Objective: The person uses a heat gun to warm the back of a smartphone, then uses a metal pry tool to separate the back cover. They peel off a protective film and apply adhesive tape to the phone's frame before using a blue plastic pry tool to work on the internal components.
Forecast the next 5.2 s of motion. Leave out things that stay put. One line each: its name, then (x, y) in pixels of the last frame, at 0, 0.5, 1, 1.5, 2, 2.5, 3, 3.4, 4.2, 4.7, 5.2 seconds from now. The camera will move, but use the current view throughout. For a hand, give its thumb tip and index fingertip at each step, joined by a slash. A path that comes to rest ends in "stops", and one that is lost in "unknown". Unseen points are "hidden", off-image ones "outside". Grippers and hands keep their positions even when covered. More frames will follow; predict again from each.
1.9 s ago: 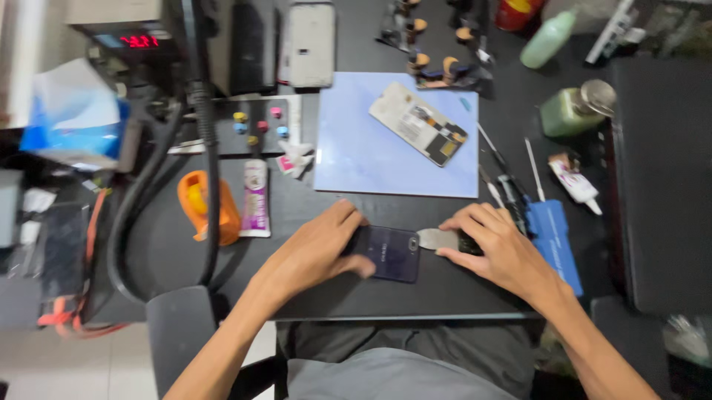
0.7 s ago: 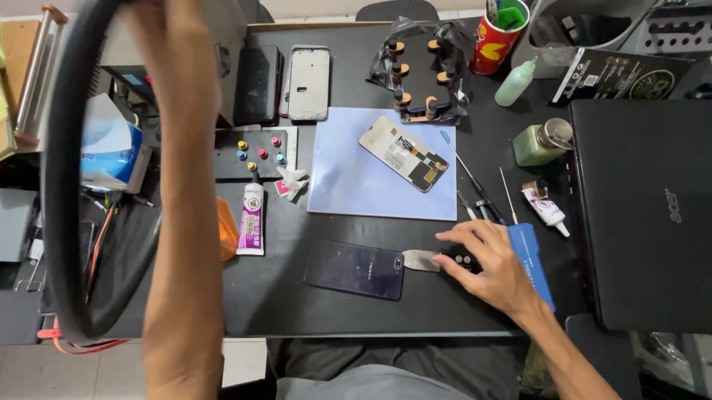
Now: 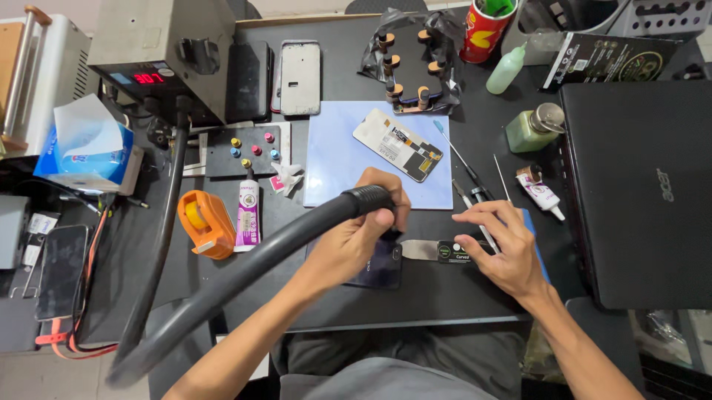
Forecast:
black heat gun handpiece with hose: (378, 202) (331, 184) (357, 221) (339, 202) (345, 214) (360, 229) (349, 214) (354, 218) (329, 198) (339, 215) (306, 197)
flat metal pry tool with black grip: (436, 251) (436, 251) (436, 251) (436, 251) (436, 251) (436, 251) (436, 251) (436, 251) (436, 251) (436, 251) (420, 251)
left hand: (388, 212)/(398, 203) (351, 199)/(351, 196) (376, 233)/(385, 223) (358, 210)/(368, 204) (373, 222)/(369, 212) (379, 239)/(388, 230) (373, 228)/(377, 220) (382, 231)/(377, 221) (350, 210)/(356, 208) (337, 224)/(362, 214) (318, 213)/(333, 202)
right hand: (456, 239)/(462, 217) (445, 241)/(451, 218) (441, 246)/(446, 222) (441, 249)/(447, 224) (436, 253)/(441, 227) (437, 253)/(443, 226) (438, 253)/(443, 225) (436, 252)/(441, 225) (434, 252)/(439, 224) (430, 251)/(433, 224) (411, 267)/(416, 239)

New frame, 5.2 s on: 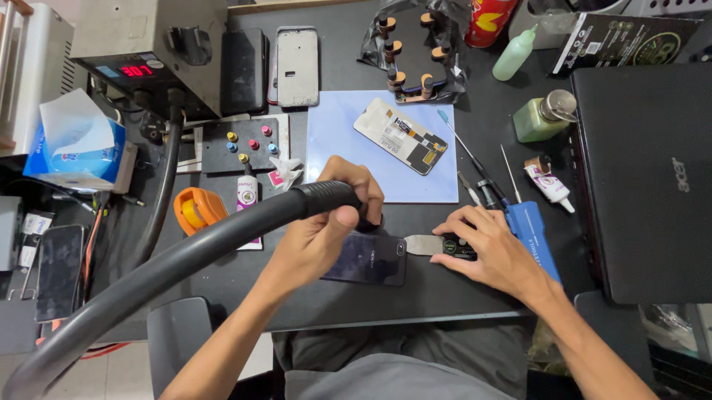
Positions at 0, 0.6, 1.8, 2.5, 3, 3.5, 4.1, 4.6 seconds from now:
black heat gun handpiece with hose: (347, 200) (355, 203) (388, 219) (365, 199) (367, 197) (376, 204) (376, 200) (298, 123)
left hand: (354, 215)/(363, 201) (355, 220)/(369, 208) (383, 229)/(402, 220) (372, 212)/(383, 204) (386, 214)/(384, 207) (401, 216)/(388, 207) (400, 211)/(387, 205) (257, 147)/(281, 120)
right hand: (435, 264)/(439, 235) (430, 259)/(438, 237) (463, 217)/(464, 206) (460, 222)/(465, 208) stops

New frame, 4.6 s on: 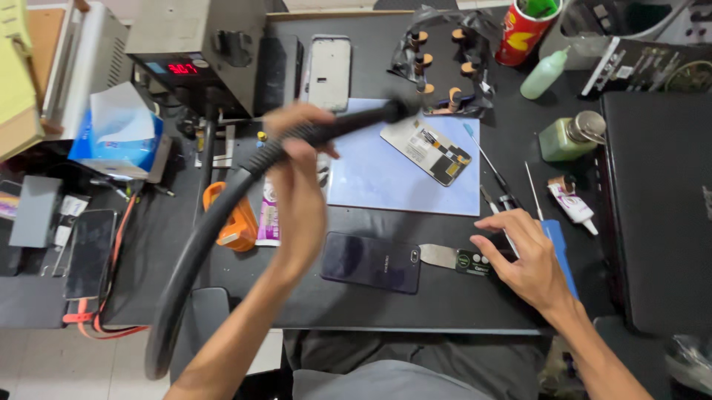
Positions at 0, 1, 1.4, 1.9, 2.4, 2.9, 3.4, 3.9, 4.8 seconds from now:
black heat gun handpiece with hose: (334, 128) (237, 60) stops
smartphone body: (370, 263) (370, 263) (370, 263) (379, 264) (385, 269) (395, 277) (376, 251) stops
phone back cover, dark purple with grey inside: (370, 263) (370, 263) (370, 263) (379, 264) (385, 270) (394, 280) (350, 261) (336, 255) (328, 228)
flat metal pry tool with black grip: (455, 258) (455, 258) (458, 259) (456, 251) (459, 254) (441, 255) (461, 234) (448, 230) (465, 224)
left hand: (292, 148)/(315, 123) (251, 125)/(288, 113) (391, 256)/(388, 212) (355, 291)/(368, 237) (360, 294)/(375, 241) (366, 300)/(384, 248) (335, 290)/(360, 230) (331, 287)/(354, 227) (347, 282)/(360, 203)
right hand: (477, 240)/(483, 223) (475, 248)/(482, 230) (460, 284)/(468, 250) (463, 272)/(468, 244) (460, 274)/(463, 247) (444, 276)/(446, 248) (459, 254)/(470, 229) (442, 268)/(454, 230) (424, 307)/(442, 233)

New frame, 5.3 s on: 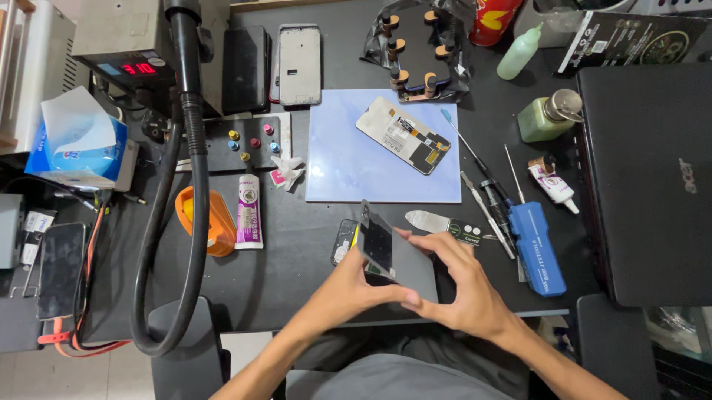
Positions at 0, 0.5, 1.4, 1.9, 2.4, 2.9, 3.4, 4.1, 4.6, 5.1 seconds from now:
phone back cover, dark purple with grey inside: (395, 256) (408, 256) (415, 258) (415, 265) (415, 265) (393, 247) (414, 245) (438, 242) (439, 242) (438, 252)
left hand: (411, 298)/(404, 234) (387, 276)/(375, 201) (369, 292)/(369, 227) (370, 300)/(372, 233) (373, 303)/(374, 236) (356, 284)/(355, 219) (371, 277)/(382, 275) (396, 270)/(414, 283) (398, 277)/(417, 289) (389, 284)/(405, 285)
right hand: (405, 307)/(412, 242) (431, 301)/(424, 239) (430, 299)/(432, 228) (435, 306)/(435, 233) (436, 308)/(435, 235) (432, 285)/(438, 216) (434, 278)/(458, 208) (431, 253)/(482, 208) (437, 247)/(480, 219) (444, 251)/(480, 220)

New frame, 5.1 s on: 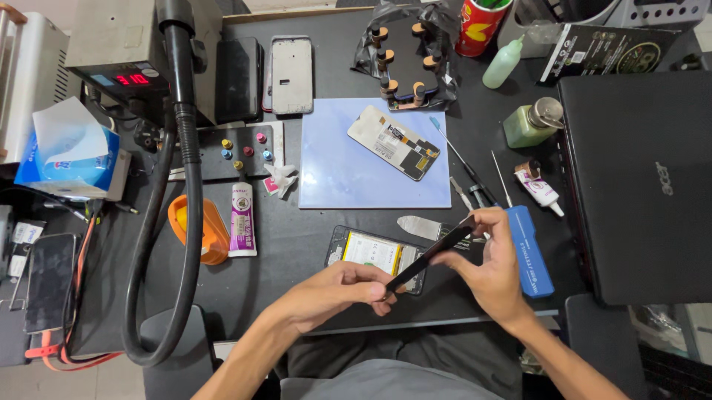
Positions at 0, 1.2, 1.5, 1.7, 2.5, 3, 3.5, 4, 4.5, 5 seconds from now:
phone back cover, dark purple with grey inside: (427, 257) (439, 254) (434, 252) (438, 251) (424, 255) (389, 242) (397, 253) (409, 216) (411, 203) (400, 209)
left hand: (380, 289)/(396, 290) (394, 305)/(399, 277) (389, 301)/(393, 270) (392, 304)/(396, 276) (379, 293)/(381, 267) (357, 277)/(352, 218) (365, 285)/(367, 223) (259, 229)/(242, 197) (203, 260)/(187, 241) (225, 260)/(205, 243)
right hand: (434, 255)/(467, 224) (446, 250)/(485, 231) (453, 244)/(479, 229) (454, 243)/(480, 230) (446, 251)/(470, 236) (422, 286)/(437, 213) (421, 282)/(425, 222) (421, 254)/(438, 203) (419, 243)/(435, 196) (410, 249)/(423, 202)

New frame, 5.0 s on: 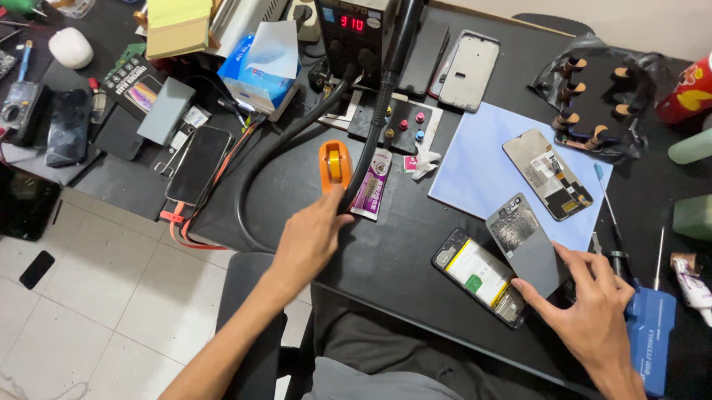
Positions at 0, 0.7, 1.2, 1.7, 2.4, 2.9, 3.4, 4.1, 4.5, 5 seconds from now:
phone back cover, dark purple with grey inside: (526, 244) (539, 254) (542, 260) (525, 257) (433, 183) (447, 189) (530, 230) (485, 239) (488, 243) (489, 252)
left hand: (348, 216)/(339, 194) (336, 217)/(305, 217) (368, 240)/(343, 240) (452, 198)/(437, 193) (274, 105)/(229, 84) (298, 116)/(258, 90) (521, 235)/(514, 176) (501, 236)/(521, 225) (504, 247)/(501, 235) (507, 258)/(504, 250)
right hand: (521, 287)/(556, 248) (533, 299)/(574, 259) (534, 305)/(577, 267) (517, 300)/(558, 259) (433, 221)/(455, 174) (447, 234)/(471, 181) (517, 275)/(554, 230) (523, 269)/(511, 268) (521, 270)/(517, 274) (522, 261)/(515, 271)

